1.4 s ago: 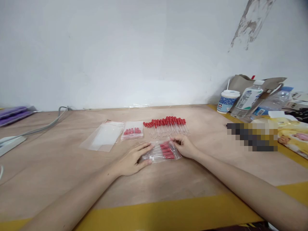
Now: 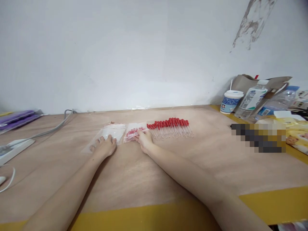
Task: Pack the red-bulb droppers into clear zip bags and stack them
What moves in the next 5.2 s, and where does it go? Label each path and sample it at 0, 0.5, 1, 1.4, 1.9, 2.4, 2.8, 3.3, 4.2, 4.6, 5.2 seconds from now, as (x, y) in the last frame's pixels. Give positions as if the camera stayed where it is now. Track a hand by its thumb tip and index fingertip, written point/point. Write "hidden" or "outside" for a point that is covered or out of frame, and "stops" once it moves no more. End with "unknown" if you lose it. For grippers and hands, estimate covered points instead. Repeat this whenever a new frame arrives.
clear zip bag: hidden (103, 136) (160, 149) (160, 148) (158, 147) (163, 148) stops
clear zip bag: hidden (99, 140) (162, 166) (163, 164) (160, 162) (132, 173) (117, 162) (113, 161) stops
red-bulb dropper: hidden hidden hidden (173, 127) (171, 134) (183, 149) (185, 136) (188, 133) (172, 148) (167, 151) (166, 152)
left hand: (114, 137)/(112, 138) (109, 132)/(109, 132) (156, 163)/(159, 150) (155, 161)/(158, 152) (154, 159)/(156, 149) (126, 166)/(132, 154) (133, 153)/(138, 143) (155, 164)/(159, 153) (150, 157)/(158, 149) (151, 157)/(158, 148) (153, 158)/(158, 151)
right hand: (134, 128)/(131, 131) (152, 135)/(153, 139) (179, 125)/(178, 125) (175, 123)/(175, 124) (168, 126)/(167, 132) (179, 145)/(173, 150) (185, 132)/(186, 134) (187, 130)/(193, 124) (181, 152)/(181, 148) (179, 152)/(181, 152) (177, 144)/(185, 152)

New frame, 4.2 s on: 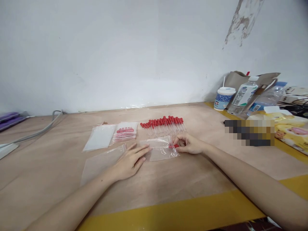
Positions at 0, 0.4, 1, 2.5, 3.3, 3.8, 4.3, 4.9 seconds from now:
red-bulb dropper: (167, 147) (161, 150) (160, 151) (160, 152) (160, 153) (160, 154) (162, 154) (162, 155)
red-bulb dropper: hidden hidden hidden (174, 125) (171, 142) (163, 151) stops
left hand: (144, 157)/(153, 148) (145, 158)/(152, 148) (147, 158)/(152, 151) (146, 159)/(150, 156) (146, 159)/(152, 152) (146, 159)/(153, 151) (146, 159)/(153, 151) (146, 162)/(155, 156)
right hand: (175, 150)/(176, 147) (173, 151)/(175, 151) (171, 143)/(179, 151) (171, 122)/(173, 123) (178, 137)/(177, 136) (173, 149)/(172, 147) (177, 135)/(175, 136) (165, 116)/(166, 117)

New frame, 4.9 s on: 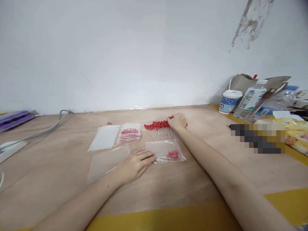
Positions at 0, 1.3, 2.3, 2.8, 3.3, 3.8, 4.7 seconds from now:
red-bulb dropper: (171, 126) (166, 150) (163, 151) stops
red-bulb dropper: hidden hidden (181, 126) (189, 128) (192, 133) (185, 137) (164, 149)
right hand: (168, 117)/(170, 118) (178, 147)/(178, 148) (175, 120)/(177, 120) (191, 119)/(195, 117) (195, 126)/(200, 125) (187, 132)/(191, 132) (175, 145)/(176, 147)

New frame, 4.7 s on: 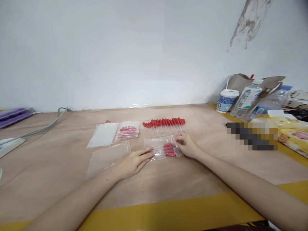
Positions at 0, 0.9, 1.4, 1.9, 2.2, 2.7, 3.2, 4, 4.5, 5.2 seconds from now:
clear zip bag: (162, 148) (161, 147) (162, 147) (163, 149) (164, 150) (164, 150) (163, 150) (198, 115) (195, 126) (196, 126)
clear zip bag: (108, 160) (108, 160) (108, 160) (108, 160) (108, 160) (108, 160) (108, 160) (105, 159) (138, 158) (145, 157)
red-bulb dropper: hidden (179, 122) (183, 132) (170, 143) (169, 143) (162, 147) (159, 146) hidden hidden hidden
left hand: (147, 160)/(155, 154) (148, 161)/(156, 155) (148, 160)/(156, 154) (147, 162)/(157, 157) (148, 163)/(157, 157) (148, 162)/(157, 156) (147, 162)/(156, 157) (134, 155)/(125, 153) (153, 169)/(152, 152) (151, 173)/(159, 158)
right hand: (173, 142)/(173, 145) (177, 117)/(179, 122) (182, 129)/(188, 124) (178, 140)/(178, 140) (174, 144)/(172, 143) (172, 142)/(168, 144) (174, 139)/(172, 138) (202, 115)/(204, 114) (194, 126)/(194, 122) (192, 126)/(192, 127)

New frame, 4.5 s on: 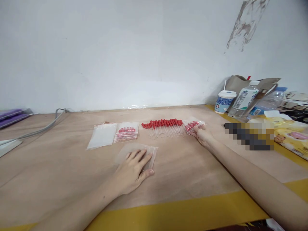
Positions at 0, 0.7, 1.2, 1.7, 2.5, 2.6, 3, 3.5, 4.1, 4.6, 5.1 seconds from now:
clear zip bag: (136, 159) (144, 158) (149, 161) (148, 160) (142, 153) (142, 153) (143, 155) (145, 155) (153, 153) stops
red-bulb dropper: hidden hidden (182, 126) (174, 141) (161, 152) (160, 155) (158, 157) (153, 160) stops
red-bulb dropper: hidden hidden hidden hidden hidden hidden hidden hidden hidden (181, 128) (177, 123)
left hand: (152, 170)/(151, 154) (150, 174)/(158, 159) (148, 168)/(152, 156) (151, 173)/(159, 159) (151, 165)/(154, 151) (151, 165)/(154, 151) (148, 163)/(151, 148) (146, 166)/(152, 155) (147, 162)/(154, 158) (147, 165)/(147, 161) (147, 165)/(152, 158)
right hand: (192, 127)/(193, 123) (190, 127)/(191, 128) (183, 126)/(184, 128) (171, 144)/(178, 126) (168, 148)/(169, 146) (167, 156)/(168, 153) (167, 159)/(167, 156) (162, 159)/(165, 162) (167, 151)/(168, 146) (179, 125)/(179, 126) (176, 121)/(176, 120)

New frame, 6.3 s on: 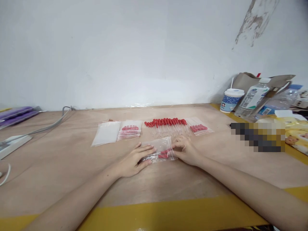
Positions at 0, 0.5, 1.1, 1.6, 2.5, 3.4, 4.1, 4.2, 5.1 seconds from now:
red-bulb dropper: hidden hidden (187, 125) (184, 134) (165, 145) (159, 146) stops
red-bulb dropper: hidden hidden hidden hidden hidden (189, 127) (188, 121) (186, 124) (184, 134)
left hand: (151, 161)/(158, 150) (151, 157)/(158, 149) (151, 156)/(154, 148) (150, 152)/(156, 147) (152, 154)/(156, 142) (152, 154)/(158, 146) (152, 158)/(158, 149) (152, 157)/(158, 147) (154, 157)/(156, 146)
right hand: (168, 153)/(169, 152) (181, 132)/(180, 134) (185, 120)/(186, 123) (184, 129)/(188, 125) (175, 145)/(175, 144) (189, 124)/(188, 123) (184, 116)/(185, 117) (186, 117)/(189, 114) (184, 131)/(191, 128)

